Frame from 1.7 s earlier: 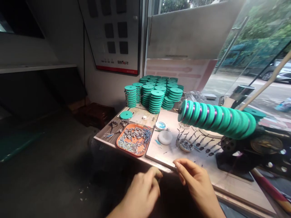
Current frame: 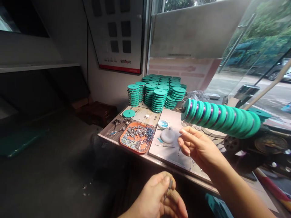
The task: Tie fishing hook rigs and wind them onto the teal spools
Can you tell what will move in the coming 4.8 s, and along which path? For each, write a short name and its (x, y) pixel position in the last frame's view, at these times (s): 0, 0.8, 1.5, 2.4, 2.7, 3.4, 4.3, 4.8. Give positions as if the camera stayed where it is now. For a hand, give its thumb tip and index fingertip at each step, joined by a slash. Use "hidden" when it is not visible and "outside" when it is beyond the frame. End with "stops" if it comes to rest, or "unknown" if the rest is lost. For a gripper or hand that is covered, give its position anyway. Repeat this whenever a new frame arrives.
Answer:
fishing rig with sinker: (170, 191) (181, 149) (171, 181) (171, 178) (183, 133) (176, 180) (176, 186) (175, 185)
left hand: (168, 171)/(174, 187) (180, 141)/(186, 147) (177, 158)/(180, 168) (173, 165)/(176, 172) (184, 138)/(182, 131) (184, 150)/(182, 157) (178, 155)/(181, 164) (178, 156)/(181, 165)
right hand: (180, 131)/(182, 135) (184, 127)/(184, 132) (183, 127)/(184, 132) (182, 126)/(183, 131) (184, 127)/(183, 130) (185, 123)/(184, 126) stops

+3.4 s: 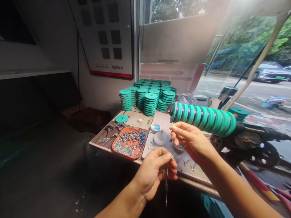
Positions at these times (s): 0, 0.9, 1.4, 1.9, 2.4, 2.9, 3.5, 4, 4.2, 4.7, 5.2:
fishing rig with sinker: (166, 186) (166, 192) (166, 191) (163, 176) (171, 144) (169, 154) (173, 148) (167, 173) (168, 175) (169, 171) (166, 171)
left hand: (174, 155)/(172, 162) (169, 160)/(172, 169) (169, 161)/(172, 170) (169, 157)/(170, 159) (176, 133)/(178, 137) (175, 138)/(177, 144) (175, 138)/(176, 141) (171, 156)/(172, 161) (172, 159)/(172, 163) (171, 158)/(171, 163) (170, 155)/(173, 152)
right hand: (172, 128)/(172, 131) (171, 128)/(172, 131) (171, 128)/(172, 132) (172, 128)/(172, 131) (172, 130)/(171, 133) (169, 131)/(172, 137) (171, 132)/(174, 139) (171, 135)/(175, 140) (170, 139)/(174, 145) (169, 146)/(171, 151) (169, 144)/(171, 151)

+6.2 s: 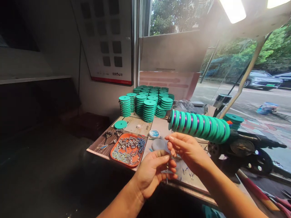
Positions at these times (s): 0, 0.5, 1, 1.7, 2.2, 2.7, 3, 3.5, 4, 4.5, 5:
fishing rig with sinker: (167, 173) (164, 177) (164, 177) hidden hidden (159, 173) stops
fishing rig with sinker: hidden hidden hidden hidden (182, 178) (172, 198) (169, 206) (177, 163) (175, 168) (168, 194) (170, 197)
left hand: (172, 156)/(175, 157) (169, 162)/(169, 162) (170, 161)/(173, 165) (166, 158)/(162, 149) (182, 161)/(187, 172) (169, 175)/(178, 192) (169, 180)/(177, 199) (175, 157)/(184, 161) (174, 159)/(179, 170) (175, 167)/(179, 180) (173, 173)/(180, 188)
right hand: (169, 138)/(167, 141) (175, 141)/(169, 140) (165, 156)/(167, 162) (172, 142)/(172, 142) (181, 148)/(180, 152) (176, 151)/(177, 156) (177, 149)/(176, 151) (178, 144)/(179, 148) stops

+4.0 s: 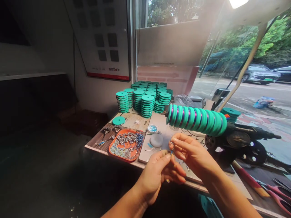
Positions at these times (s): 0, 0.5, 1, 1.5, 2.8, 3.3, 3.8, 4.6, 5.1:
fishing rig with sinker: (171, 161) (164, 186) (166, 188) (166, 186) (174, 151) (167, 183) (167, 185) (167, 180) (166, 164)
left hand: (171, 153)/(175, 163) (171, 160)/(175, 172) (169, 167)/(176, 180) (169, 170)/(170, 180) (176, 144)/(178, 150) (171, 151)/(175, 158) (171, 155)/(173, 163) (172, 158)/(175, 163) (176, 139)/(177, 138)
right hand: (173, 139)/(174, 144) (171, 140)/(173, 145) (173, 139)/(174, 144) (172, 138)/(174, 143) (173, 129)/(174, 132) stops

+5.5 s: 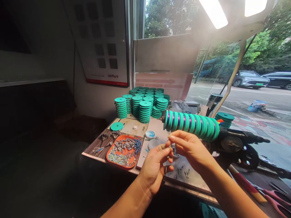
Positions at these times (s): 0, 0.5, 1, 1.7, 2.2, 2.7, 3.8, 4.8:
fishing rig with sinker: (165, 173) (166, 180) (166, 179) (165, 166) (164, 157) stops
fishing rig with sinker: hidden hidden hidden hidden (178, 174) (170, 206) (176, 166) (167, 206)
left hand: (172, 149)/(172, 147) (170, 158)/(171, 160) (170, 159)/(172, 159) (170, 160)/(166, 145) (178, 169)/(185, 181) (170, 189)/(174, 206) (179, 159)/(183, 169) (173, 181)/(177, 197)
right hand: (170, 136)/(170, 139) (168, 146)/(173, 152) (168, 153)/(170, 160) (175, 143)/(173, 146) (178, 148)/(180, 153) (176, 149)/(179, 155) (177, 148)/(178, 153) (173, 148)/(177, 154)

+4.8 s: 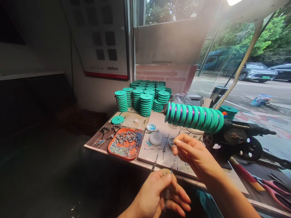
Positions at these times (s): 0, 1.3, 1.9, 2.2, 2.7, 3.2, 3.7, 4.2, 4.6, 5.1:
fishing rig with sinker: (167, 194) (173, 151) (178, 157) (172, 186) (172, 190) (171, 192) (171, 169) (170, 184) (170, 183) (174, 177)
left hand: (173, 170)/(177, 186) (177, 144)/(180, 147) (181, 148)/(180, 155) (176, 156)/(179, 164) (175, 160)/(177, 170) (175, 162)/(177, 170) (172, 147)/(177, 152) (175, 161)/(176, 169) (176, 163)/(174, 166) (181, 143)/(184, 147)
right hand: (174, 140)/(177, 146) (174, 138)/(175, 142) (176, 131)/(176, 134) (177, 131)/(177, 134) (177, 131)/(177, 134) (177, 130)/(178, 134) (180, 130)/(180, 135) (179, 130)/(180, 135) (179, 130)/(179, 135) (176, 137)/(179, 144)

